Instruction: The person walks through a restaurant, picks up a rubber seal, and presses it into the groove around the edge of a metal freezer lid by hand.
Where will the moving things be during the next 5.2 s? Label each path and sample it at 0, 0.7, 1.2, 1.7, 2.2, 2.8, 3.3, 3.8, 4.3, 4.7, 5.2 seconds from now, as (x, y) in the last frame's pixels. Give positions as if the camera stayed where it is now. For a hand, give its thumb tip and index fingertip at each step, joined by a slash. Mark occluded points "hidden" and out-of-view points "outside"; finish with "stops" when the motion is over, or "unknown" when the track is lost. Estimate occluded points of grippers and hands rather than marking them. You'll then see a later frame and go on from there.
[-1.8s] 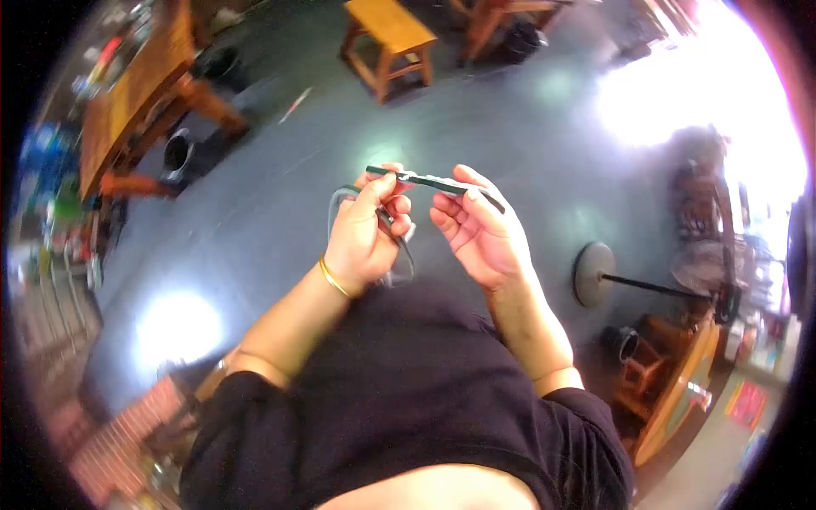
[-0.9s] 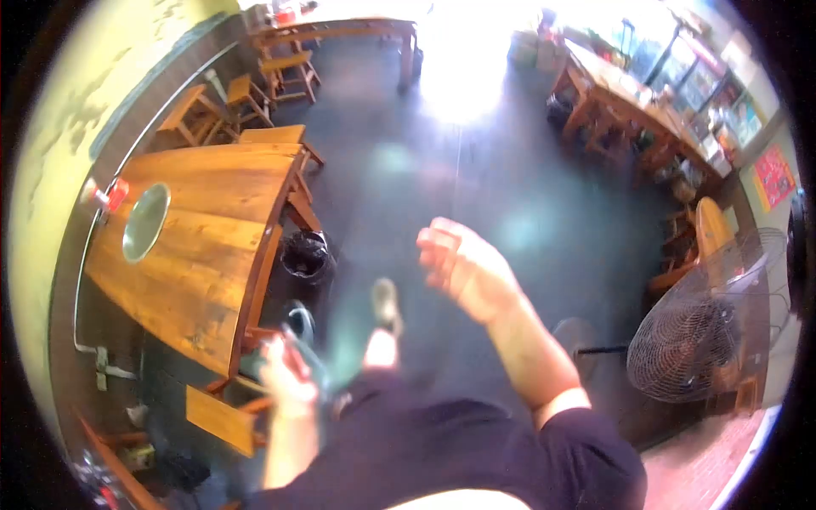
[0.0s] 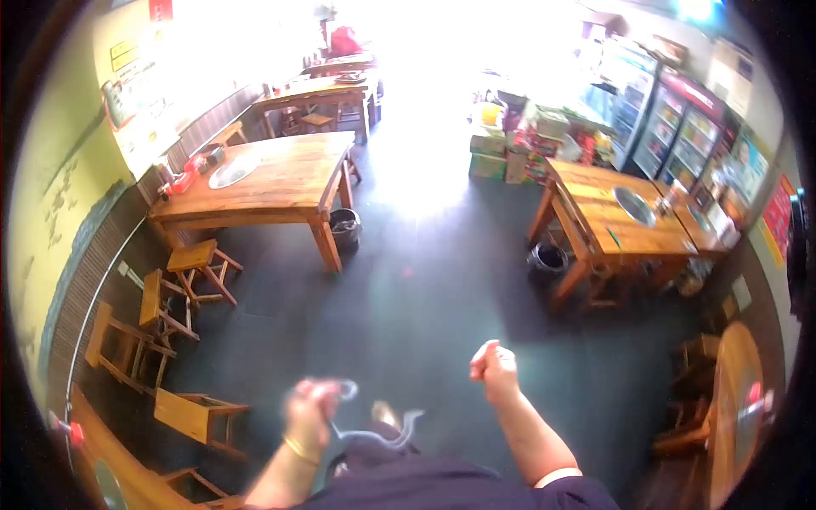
short grey seal strip: (345, 389) (426, 160) (406, 122) (418, 88) (416, 79) (426, 69) (426, 67) (440, 59) (444, 54) (449, 53) (452, 52)
long grey seal strip: (370, 436) (420, 167) (416, 126) (415, 87) (419, 81) (424, 70) (426, 68) (437, 59) (439, 53) (445, 53) (448, 52)
left hand: (324, 387)/(322, 390) (418, 151)/(414, 151) (401, 118)/(398, 117) (415, 86)/(415, 86) (412, 77)/(412, 77) (422, 66)/(423, 67) (424, 66)/(423, 66) (440, 59)/(440, 59) (442, 53)/(442, 54) (447, 52)/(448, 53) (450, 51)/(450, 52)
right hand: (483, 343)/(474, 357) (548, 305)/(545, 309) (450, 121)/(451, 122) (492, 161)/(492, 163) (447, 100)/(448, 101) (456, 93)/(459, 96) (431, 63)/(431, 62) (440, 60)/(441, 59) (445, 55)/(444, 53) (451, 53)/(450, 52) (453, 52)/(452, 51)

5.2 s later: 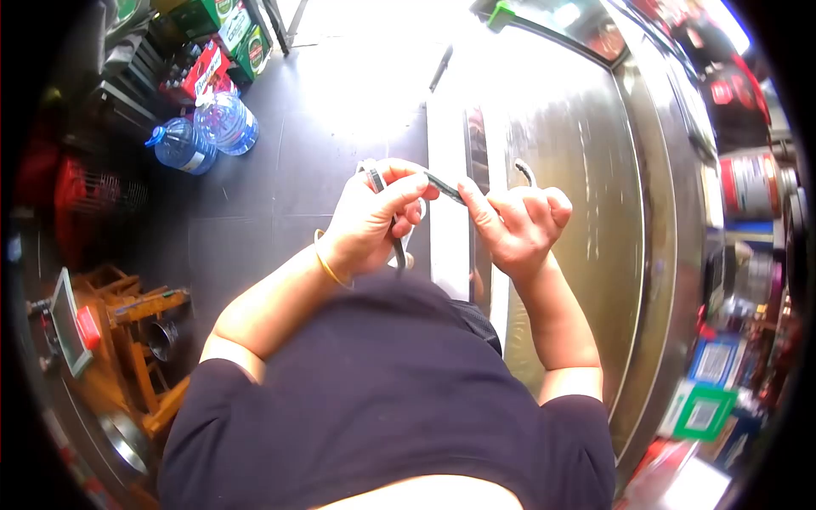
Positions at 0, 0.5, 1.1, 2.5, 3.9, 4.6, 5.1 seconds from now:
short grey seal strip: (456, 195) (483, 34) outside outside (481, 10) (477, 17) (474, 24)
long grey seal strip: (377, 180) (440, 12) outside outside outside outside outside
left hand: (421, 178)/(425, 180) (469, 18)/(468, 26) outside outside (470, 11)/(477, 5) (465, 17)/(470, 13) (470, 20)/(472, 16)
right hand: (481, 202)/(467, 186) (495, 44)/(491, 28) outside (479, 3)/(476, 3) (482, 17)/(478, 17) (476, 22)/(474, 21) (481, 31)/(477, 33)

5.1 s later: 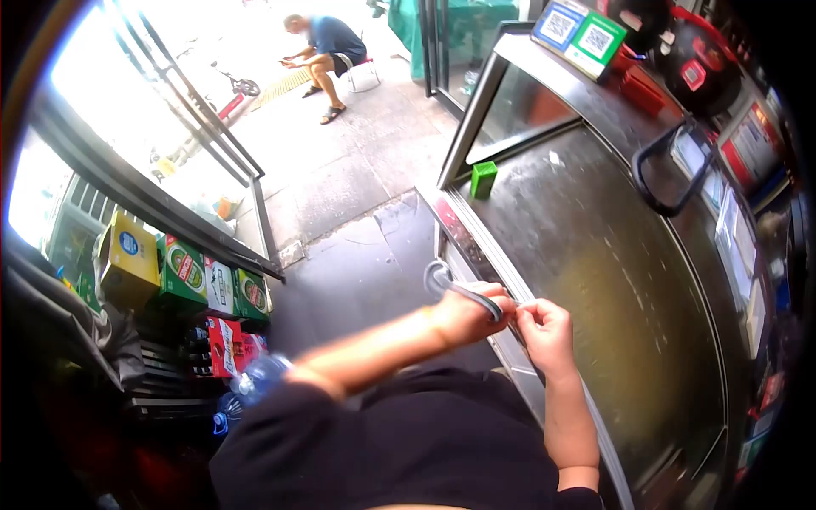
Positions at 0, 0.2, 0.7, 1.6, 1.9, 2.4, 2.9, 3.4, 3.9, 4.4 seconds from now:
short grey seal strip: (513, 314) (519, 313) (518, 315) (538, 329) (543, 329) (586, 340) (609, 391) (628, 443) (614, 448) (625, 458)
long grey seal strip: (459, 291) (458, 290) (461, 289) (507, 282) (512, 287) (547, 305) (593, 351) (605, 419) (592, 427) (597, 438)
left hand: (506, 314)/(509, 313) (508, 314)/(511, 315) (509, 314)/(511, 313) (535, 320)/(537, 314) (541, 324)/(542, 318) (562, 338)/(564, 338) (596, 376)/(601, 379) (610, 445)/(616, 445) (602, 453)/(606, 451) (608, 461)/(613, 462)
right hand: (521, 313)/(518, 316) (522, 315)/(519, 319) (522, 312)/(519, 317) (548, 319)/(545, 321) (554, 323)/(552, 323) (581, 346)/(581, 347) (614, 401)/(615, 399) (618, 453)/(622, 455) (610, 460)/(610, 460) (615, 468)/(617, 466)

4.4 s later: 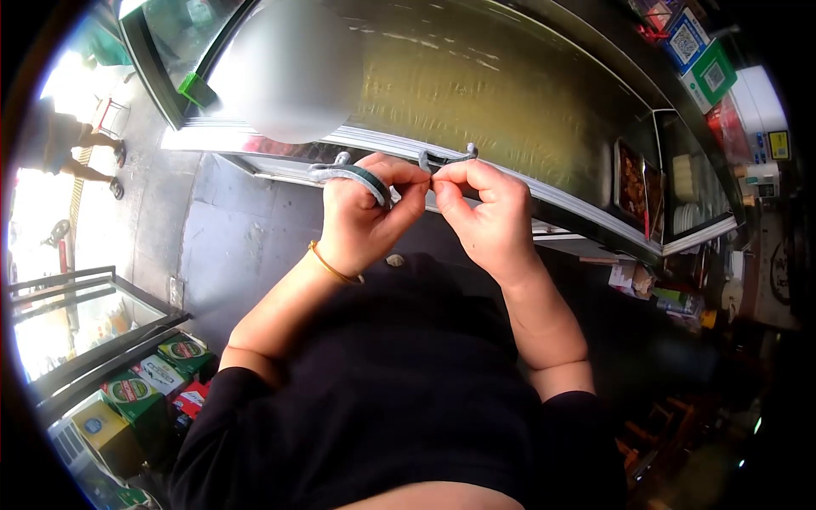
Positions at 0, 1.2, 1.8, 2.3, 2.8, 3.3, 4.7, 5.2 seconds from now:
short grey seal strip: (436, 161) (376, 170) (389, 185) (397, 173) (394, 186) (379, 203) (393, 155) (360, 164)
long grey seal strip: (349, 172) (320, 183) (324, 180) (321, 166) (319, 170) (310, 178) (310, 177) (322, 175)
left hand: (418, 184)/(420, 179) (379, 190)/(381, 183) (383, 191)/(386, 180) (387, 184)/(389, 158) (384, 192)/(390, 184) (358, 187)/(369, 190) (325, 163)/(363, 154) (370, 180)/(381, 175)
right hand: (438, 184)/(439, 179) (395, 187)/(395, 184) (399, 184)/(399, 183) (411, 175)/(411, 178) (401, 184)/(401, 187) (383, 185)/(384, 190) (419, 191)/(411, 177) (407, 191)/(419, 141)

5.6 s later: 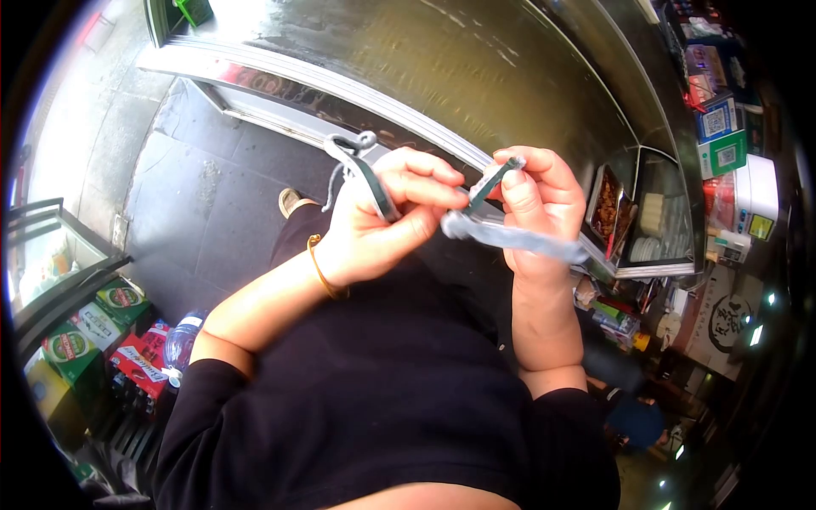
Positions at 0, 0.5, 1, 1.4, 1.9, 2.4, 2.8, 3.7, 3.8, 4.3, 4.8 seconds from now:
short grey seal strip: (456, 224) (506, 257) (512, 151) (491, 155) (507, 143) (481, 151) (470, 184) (367, 126) (360, 97) (357, 130) (356, 133)
long grey seal strip: (351, 156) (364, 141) (374, 138) (368, 140) (362, 148) (379, 138) (381, 122) (210, 104) (201, 105) (201, 106) (194, 129)
left hand: (441, 208)/(460, 203) (464, 201)/(470, 179) (448, 177)/(447, 171) (449, 176)/(453, 174) (458, 176)/(457, 168) (462, 174)/(463, 160) (441, 144)/(447, 143) (287, 89)/(292, 80) (275, 88)/(278, 81) (281, 113)/(285, 105) (277, 136)/(276, 132)
right hand: (503, 172)/(499, 154) (469, 192)/(482, 170) (480, 190)/(489, 181) (473, 185)/(483, 177) (474, 177)/(485, 183) (475, 175)/(486, 176) (483, 176)/(489, 177) (497, 196)/(497, 201) (487, 213)/(491, 215) (434, 141)/(427, 128) (365, 105)/(343, 53)

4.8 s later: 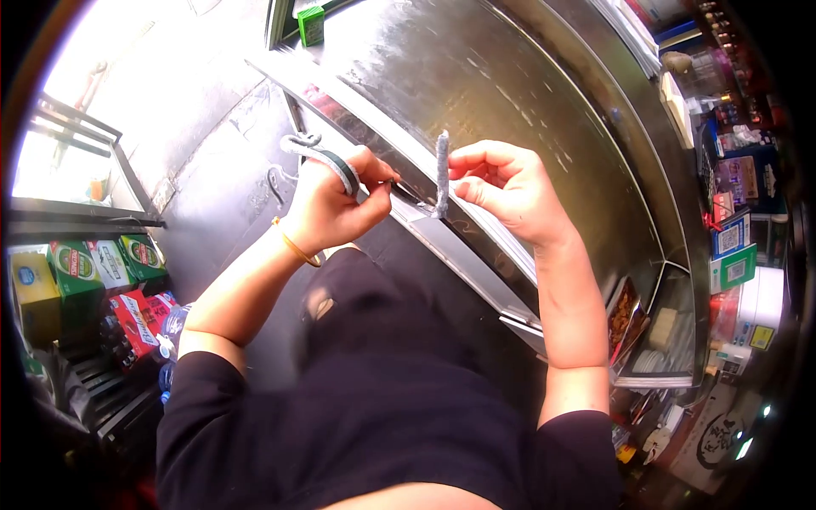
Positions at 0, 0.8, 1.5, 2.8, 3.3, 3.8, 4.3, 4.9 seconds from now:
short grey seal strip: (440, 209) (421, 178) (430, 125) (518, 5) (511, 3) outside stops
long grey seal strip: (312, 153) (300, 135) (324, 102) (467, 6) outside outside stops
left hand: (377, 188)/(378, 185) (362, 151)/(369, 131) (383, 121)/(377, 119) outside outside outside stops
right hand: (455, 191)/(446, 142) (461, 132)/(456, 123) (481, 130)/(479, 124) (529, 11)/(530, 15) (524, 17)/(526, 20) (507, 10)/(511, 13) (506, 3)/(508, 5) (512, 10)/(512, 11)

